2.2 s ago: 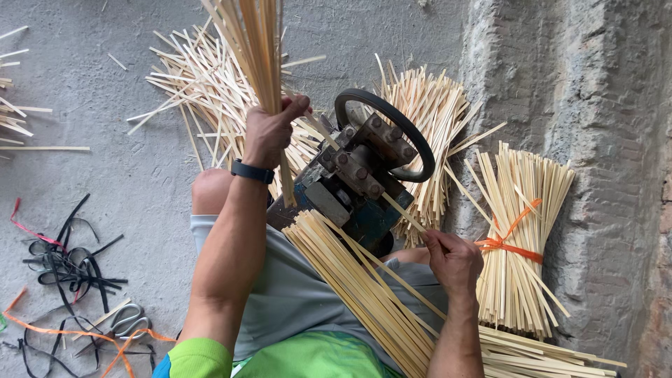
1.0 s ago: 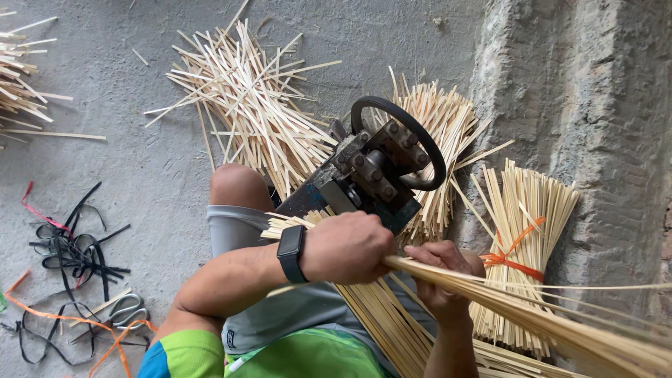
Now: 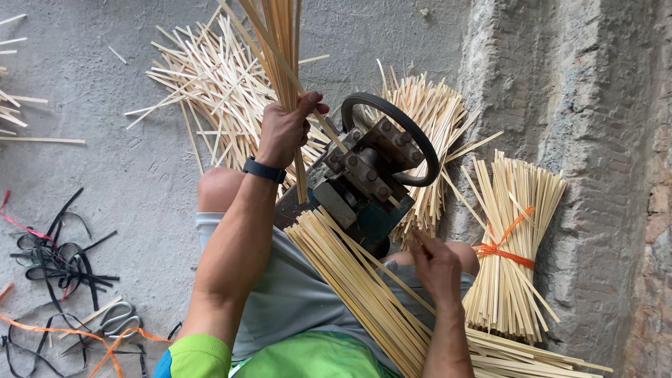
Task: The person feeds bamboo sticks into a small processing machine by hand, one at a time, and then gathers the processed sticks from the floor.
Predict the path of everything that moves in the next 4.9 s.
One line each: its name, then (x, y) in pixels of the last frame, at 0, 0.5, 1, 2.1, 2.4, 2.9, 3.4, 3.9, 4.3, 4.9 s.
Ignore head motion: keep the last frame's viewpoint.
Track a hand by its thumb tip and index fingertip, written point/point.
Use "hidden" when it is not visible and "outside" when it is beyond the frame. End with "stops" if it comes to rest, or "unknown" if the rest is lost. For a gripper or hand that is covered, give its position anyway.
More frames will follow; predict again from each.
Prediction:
thick bunch of bamboo sticks: (284, 73) (201, 62) (254, 75) (373, 103) (216, 56) (270, 71) (227, 64) (245, 82) (390, 125) (230, 76)
single bamboo stick: hidden (459, 272) (387, 202) (518, 168) (460, 266) (348, 154) (259, 58) (310, 153) (482, 161) (468, 265)
left hand: (314, 96)/(321, 105) (235, 59)/(251, 65) (304, 103)/(300, 105) (350, 181)/(377, 171) (261, 65)/(270, 70) (311, 102)/(310, 108) (265, 71)/(273, 73) (306, 131)/(311, 131) (382, 188)/(391, 190) (266, 82)/(270, 89)
right hand: (410, 243)/(413, 234) (449, 274)/(448, 270) (417, 235)/(423, 229) (480, 209)/(466, 208) (460, 260)/(457, 268) (412, 221)/(414, 219) (371, 284)/(373, 280) (395, 231)/(398, 206) (452, 211)/(444, 209) (453, 253)/(452, 257)

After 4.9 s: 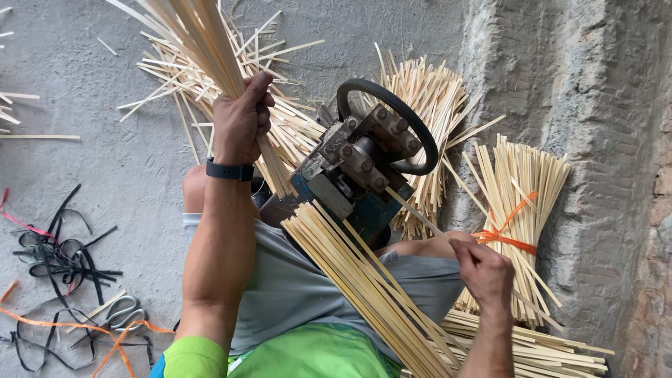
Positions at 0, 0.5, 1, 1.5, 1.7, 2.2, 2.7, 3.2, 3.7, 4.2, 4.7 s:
thick bunch of bamboo sticks: (226, 68) (228, 70) (237, 66) (256, 67) (233, 49) (448, 151) (236, 50) (269, 68) (260, 73) (427, 139) (252, 45)
single bamboo stick: hidden hidden (465, 261) (335, 136) (287, 76) (454, 173) (467, 264) (361, 165) (388, 183) (438, 218) (450, 248)
left hand: (263, 73)/(268, 81) (267, 77)/(272, 83) (275, 75)/(278, 82) (298, 83)/(302, 89) (273, 54)/(280, 60) (404, 210)/(415, 198) (272, 55)/(281, 67) (313, 101)/(307, 101) (294, 97)/(285, 96) (382, 208)/(393, 205) (299, 71)/(299, 64)
right hand: (458, 246)/(457, 249) (390, 259)/(391, 252) (442, 248)/(444, 241) (415, 223)/(418, 216) (414, 229)/(417, 224) (434, 196)/(429, 176) (462, 254)/(464, 257) (420, 220)/(422, 222) (382, 260)/(384, 256) (418, 230)/(448, 197) (416, 219)/(423, 212)

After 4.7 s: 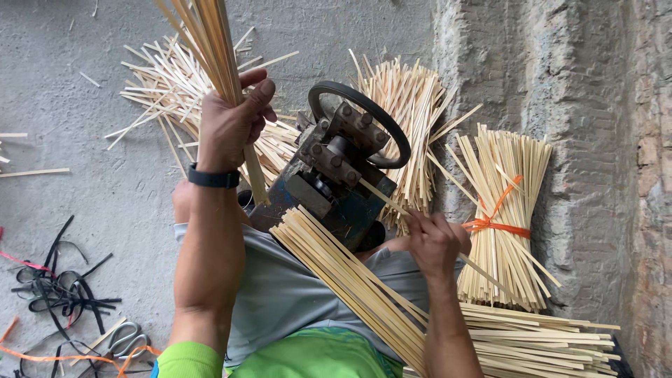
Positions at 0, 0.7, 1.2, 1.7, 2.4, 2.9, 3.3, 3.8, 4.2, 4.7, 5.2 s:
thick bunch of bamboo sticks: (223, 68) (245, 78) (375, 71) (430, 130) hidden hidden hidden hidden hidden hidden hidden
thin bunch of bamboo sticks: hidden hidden hidden hidden hidden hidden (254, 89) (229, 86) (244, 92) (225, 66) (239, 78)
single bamboo stick: hidden hidden hidden hidden (425, 269) (387, 203) hidden hidden hidden hidden hidden
single bamboo stick: hidden hidden hidden hidden hidden hidden hidden (455, 261) (346, 171) (251, 65) (503, 173)
left hand: (269, 87)/(271, 81) (273, 92)/(282, 100) (402, 77)/(403, 94) (475, 132)/(439, 95) (258, 76)/(253, 62) (279, 95)/(285, 95) (288, 102)/(296, 100) (245, 84)/(257, 87) (287, 104)/(275, 96) (256, 68)/(268, 63) (359, 186)/(383, 179)
right hand: (405, 218)/(412, 211) (372, 248)/(375, 238) (357, 264)/(359, 256) (354, 266)/(358, 259) (416, 264)/(417, 259) (411, 220)/(411, 217) (383, 273)/(387, 264) (448, 259)/(449, 256) (421, 230)/(423, 229) (404, 235)/(407, 229) (483, 202)/(466, 198)

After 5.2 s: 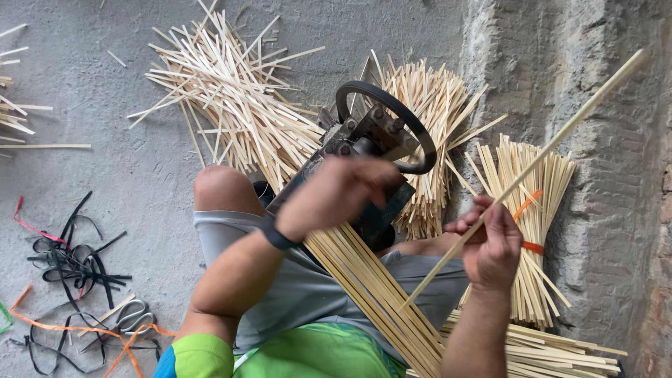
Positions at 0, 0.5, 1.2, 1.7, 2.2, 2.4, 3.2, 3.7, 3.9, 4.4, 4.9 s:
thin bunch of bamboo sticks: (257, 65) (268, 77) (269, 77) (251, 64) (262, 75) (258, 78) (259, 73) (240, 73) (224, 73) (191, 72) (259, 73)
single bamboo stick: (520, 181) (479, 267) (286, 85) hidden hidden hidden hidden hidden hidden hidden hidden
single bamboo stick: hidden hidden hidden (460, 259) (334, 144) (281, 88) hidden hidden hidden hidden hidden
single bamboo stick: hidden hidden hidden hidden hidden hidden (426, 225) (272, 72) hidden hidden hidden
single bamboo stick: hidden hidden hidden hidden hidden hidden hidden hidden hidden (434, 265) (421, 221)
left hand: (372, 183)/(398, 178) (303, 88)/(307, 98) (304, 92)/(312, 95) (255, 74)/(275, 81) (301, 96)/(304, 100) (294, 90)/(301, 93) (301, 90)/(303, 99) (280, 82)/(286, 76) (255, 72)/(266, 66) (218, 66)/(233, 71) (297, 89)/(298, 92)
right hand: (496, 209)/(478, 203) (474, 260)/(469, 260) (392, 259)/(391, 252) (440, 247)/(442, 240) (417, 230)/(421, 221) (383, 265)/(387, 254) (423, 227)/(426, 220) (382, 277)/(384, 268) (395, 269)/(394, 262) (425, 268)/(421, 261) (430, 229)/(434, 224)

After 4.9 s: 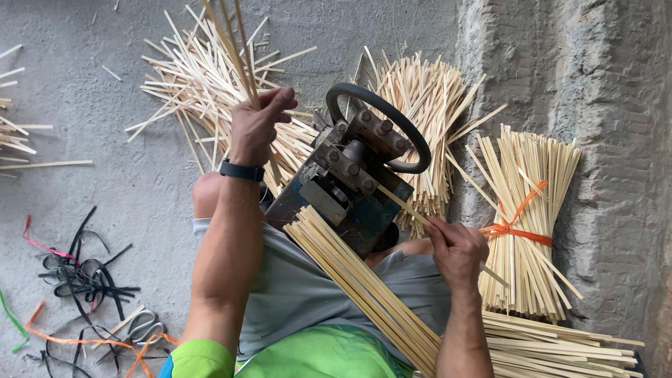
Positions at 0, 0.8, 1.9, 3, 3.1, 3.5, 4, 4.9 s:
thin bunch of bamboo sticks: (247, 79) (270, 73) (265, 79) (193, 79) (198, 78) (238, 82) (242, 83) (203, 79)
single bamboo stick: (420, 217) hidden (405, 203) hidden hidden hidden hidden hidden
single bamboo stick: hidden hidden hidden (426, 272) (436, 259) (440, 235) (268, 87) (510, 279)
left hand: (286, 93)/(288, 95) (303, 102)/(309, 98) (301, 100)/(301, 101) (210, 73)/(230, 69) (219, 71)/(237, 77) (279, 89)/(284, 97) (278, 86)/(288, 88) (244, 87)/(265, 94)
right hand: (430, 226)/(433, 220) (402, 246)/(409, 232) (419, 219)/(424, 211) (406, 262)/(406, 262) (425, 258)/(423, 252) (425, 228)/(431, 222) (417, 230)/(420, 226) (493, 233)/(476, 239)

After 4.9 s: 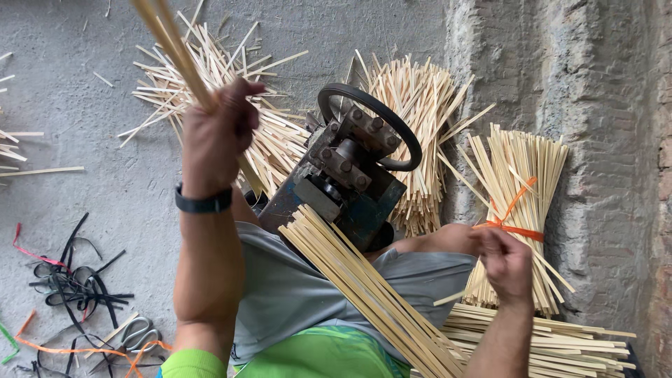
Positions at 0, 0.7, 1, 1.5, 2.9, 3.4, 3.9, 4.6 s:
thin bunch of bamboo sticks: (194, 82) (211, 89) (219, 89) (226, 90) (236, 89) (198, 93) (177, 88) (229, 86)
single bamboo stick: (504, 275) (462, 256) (446, 244) hidden hidden hidden hidden hidden
single bamboo stick: hidden hidden hidden hidden (418, 258) (430, 273) (456, 256) (278, 106)
left hand: (235, 90)/(257, 96) (251, 92)/(257, 97) (257, 90)/(263, 98) (263, 94)/(271, 100) (277, 100)/(284, 99) (224, 87)/(250, 85) (208, 78)/(207, 81) (268, 92)/(276, 87)
right hand: (486, 230)/(470, 237) (456, 251)/(452, 254) (431, 238)/(433, 241) (376, 272)/(376, 265) (401, 247)/(403, 235) (419, 274)/(420, 265) (452, 249)/(453, 249) (412, 231)/(415, 230)

